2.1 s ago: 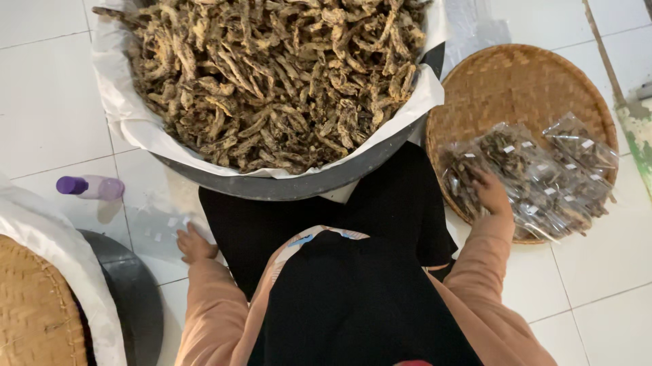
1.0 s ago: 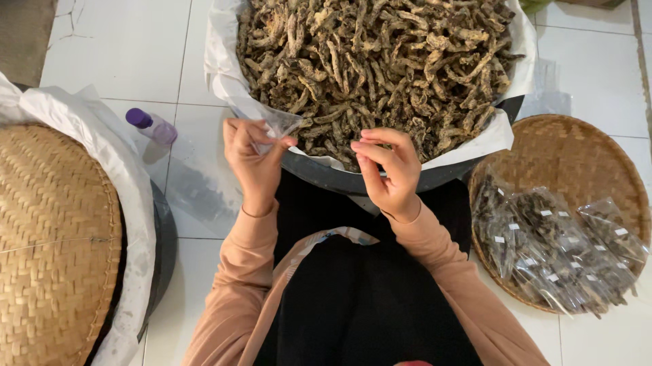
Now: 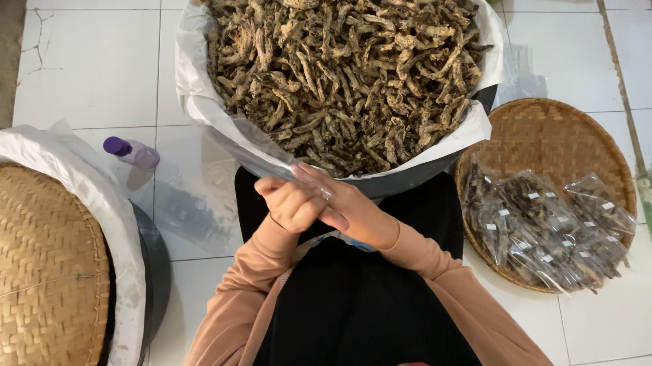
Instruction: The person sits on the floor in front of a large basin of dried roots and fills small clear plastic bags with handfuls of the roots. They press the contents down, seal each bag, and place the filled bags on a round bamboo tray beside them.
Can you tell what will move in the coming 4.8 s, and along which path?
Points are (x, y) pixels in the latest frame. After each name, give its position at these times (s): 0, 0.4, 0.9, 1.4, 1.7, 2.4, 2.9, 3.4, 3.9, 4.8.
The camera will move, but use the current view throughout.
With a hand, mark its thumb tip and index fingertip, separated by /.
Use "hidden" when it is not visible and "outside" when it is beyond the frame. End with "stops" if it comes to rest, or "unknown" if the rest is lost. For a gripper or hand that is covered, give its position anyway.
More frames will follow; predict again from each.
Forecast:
clear plastic bag: (273, 155) (273, 150) (202, 136) (261, 116) (270, 114) (317, 99) (313, 108) (317, 112) (313, 99) (300, 92)
handful of dried roots: hidden hidden hidden (320, 62) (315, 69) (390, 83) (360, 82) (351, 84) (341, 72) (301, 73)
left hand: (356, 214)/(324, 194) (287, 194)/(256, 140) (159, 148)/(156, 132) (196, 127)/(216, 106) (209, 125)/(228, 107) (263, 104)/(300, 95) (255, 124)/(294, 102) (260, 134)/(308, 102) (255, 137)/(303, 107) (251, 121)/(288, 93)
right hand: (312, 205)/(297, 173) (282, 189)/(255, 176) (298, 107)/(302, 78) (302, 79)/(319, 37) (314, 92)/(314, 51) (398, 113)/(378, 77) (385, 106)/(369, 64) (389, 100)/(372, 69) (384, 76)/(364, 56) (332, 72)/(324, 49)

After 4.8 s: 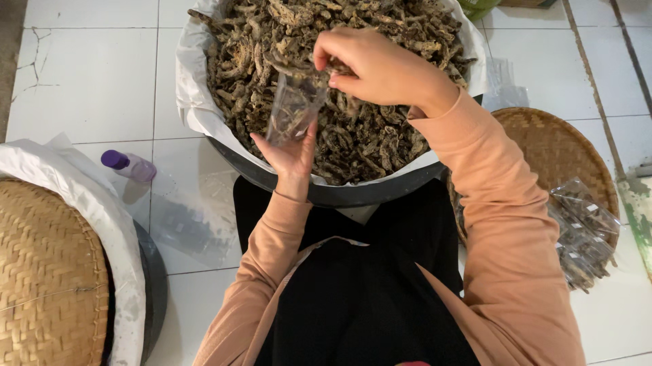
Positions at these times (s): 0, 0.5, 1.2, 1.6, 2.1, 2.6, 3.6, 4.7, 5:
clear plastic bag: (296, 105) (298, 92) (291, 100) (267, 83) (241, 114) (255, 113) (297, 103) (290, 115) (293, 115)
handful of dried roots: (301, 86) (317, 92) (294, 102) (280, 99) (235, 118) (242, 127) (287, 113) hidden hidden
handful of dried roots: hidden hidden hidden hidden hidden hidden (346, 93) (308, 120) (315, 116)
left hand: (249, 133)/(285, 106) (242, 122)/(279, 96) (260, 100)/(276, 84) (253, 106)/(268, 82) (202, 119)/(212, 102) (209, 121)/(220, 109) (269, 110)/(282, 96) (256, 120)/(271, 104) (258, 119)/(274, 103)
right hand: (329, 85)/(322, 64) (354, 82)/(352, 75) (326, 121)/(324, 117) (303, 146)/(298, 92) (297, 130)/(272, 116) (264, 151)/(246, 145) (337, 113)/(345, 76) (325, 145)/(329, 127) (331, 135)/(331, 111)

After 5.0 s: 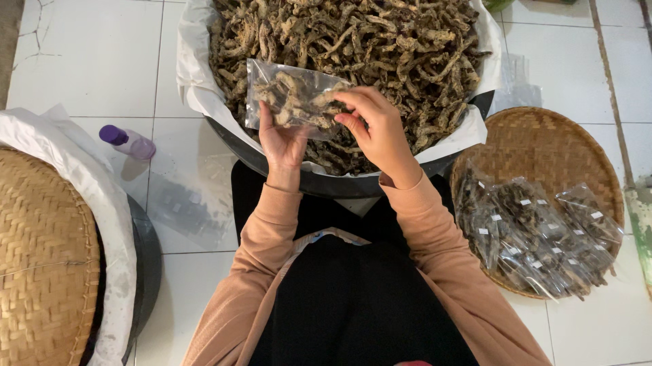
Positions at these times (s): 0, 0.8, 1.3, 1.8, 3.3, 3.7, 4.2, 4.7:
clear plastic bag: (295, 100) (294, 95) (269, 91) (273, 96) (299, 97) (308, 94) (305, 95) (312, 96)
handful of dried roots: (318, 102) (304, 96) (289, 100) (293, 106) hidden hidden hidden hidden
handful of dried roots: hidden hidden hidden hidden (383, 110) (355, 98) (338, 101) (338, 100)
left hand: (260, 103)/(277, 86) (264, 100)/(284, 88) (238, 97)/(255, 81) (242, 101)/(257, 87) (266, 100)/(283, 83) (285, 100)/(305, 88) (277, 99)/(302, 85) (283, 98)/(307, 84)
right hand: (333, 123)/(334, 97) (318, 130)/(311, 110) (316, 124)/(309, 107) (316, 118)/(313, 104) (372, 121)/(397, 94) (343, 104)/(370, 80) (345, 111)/(354, 91) (349, 113)/(358, 101)

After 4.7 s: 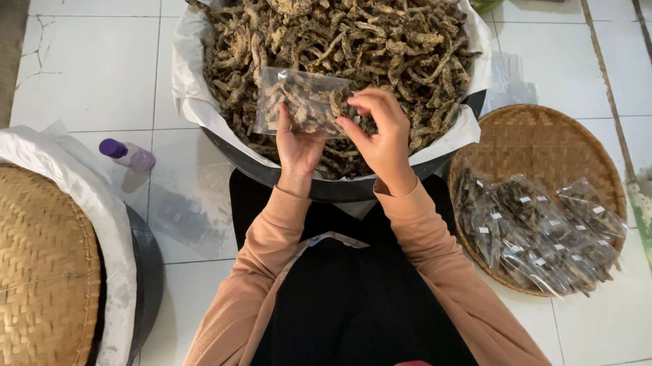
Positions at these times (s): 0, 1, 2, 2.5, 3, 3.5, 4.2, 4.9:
clear plastic bag: (306, 103) (488, 130) (491, 178) stops
clear plastic bag: hidden hidden hidden (182, 199) (184, 201) (189, 203) (202, 192) (215, 88)
left hand: (278, 105)/(301, 91) (499, 125)/(507, 132) (236, 213)/(199, 186) (199, 200)/(162, 208) (193, 191)/(145, 201) (192, 185)/(176, 175) (209, 168)/(211, 168) (227, 116)/(231, 111)
right hand: (342, 117)/(350, 105) (486, 159)/(506, 133) (507, 188)/(519, 179) (410, 133)/(411, 123) (401, 134)/(401, 124) (398, 133)/(397, 122) (410, 141)/(409, 131) (328, 162)/(323, 152)

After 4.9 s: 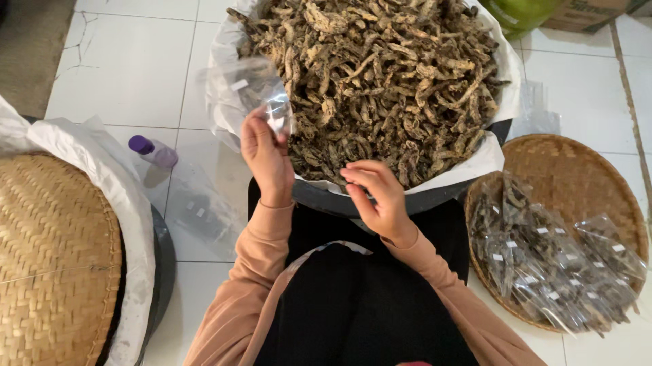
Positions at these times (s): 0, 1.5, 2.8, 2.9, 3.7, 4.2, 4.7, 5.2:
clear plastic bag: (248, 99) (275, 174) (245, 137) (242, 140) (313, 106) (261, 105) (278, 111) (311, 102)
handful of dried roots: hidden hidden (294, 97) (317, 94) (337, 99) (261, 113) (272, 116) (308, 110)
handful of dried roots: hidden hidden hidden hidden hidden hidden (299, 124) (411, 75)
left hand: (257, 125)/(261, 121) (269, 185)/(272, 134) (184, 146)/(209, 131) (183, 149)/(212, 134) (269, 112)/(298, 94) (193, 111)/(218, 86) (209, 114)/(234, 92) (247, 108)/(278, 90)
right hand: (352, 180)/(348, 170) (296, 201)/(271, 188) (288, 108)/(282, 100) (317, 104)/(313, 87) (350, 122)/(354, 95) (289, 158)/(286, 124) (291, 137)/(292, 139) (408, 94)/(425, 87)

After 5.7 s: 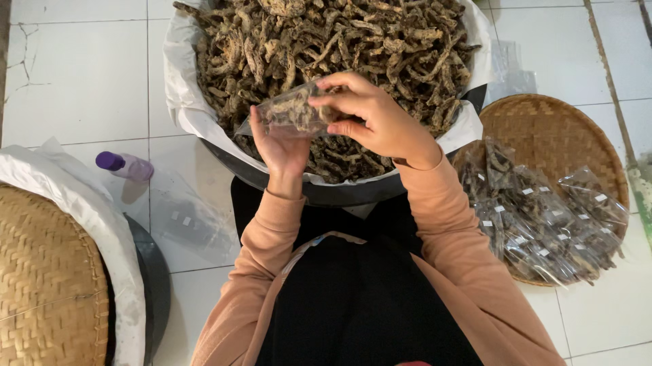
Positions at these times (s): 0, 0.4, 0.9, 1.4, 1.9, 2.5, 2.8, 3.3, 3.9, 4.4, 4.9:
clear plastic bag: (290, 112) (289, 113) (294, 110) (292, 104) (301, 103) (278, 97) (255, 102) (256, 102) (277, 104) (264, 103) (301, 99)
handful of dried roots: (321, 108) (318, 112) (307, 117) (307, 122) (308, 112) (285, 101) (285, 105) (280, 108) (282, 103) (289, 109) (312, 105)
dried root piece: hidden hidden hidden hidden hidden hidden hidden hidden hidden (328, 104) (365, 107)
left hand: (253, 112)/(285, 95) (235, 123)/(272, 94) (243, 103)/(264, 85) (236, 105)/(258, 86) (270, 106)/(283, 90) (260, 110)/(278, 92) (224, 111)/(243, 95) (242, 104)/(250, 94) (280, 116)/(284, 102) (248, 111)/(262, 99) (285, 105)/(302, 95)
right hand: (328, 126)/(318, 103) (333, 119)/(335, 112) (333, 126)/(331, 115) (333, 145)/(327, 137) (330, 134)/(327, 126) (316, 111)/(301, 97) (320, 108)/(313, 96) (335, 107)/(340, 95) (305, 125)/(291, 97) (325, 120)/(321, 97) (383, 122)/(393, 116)

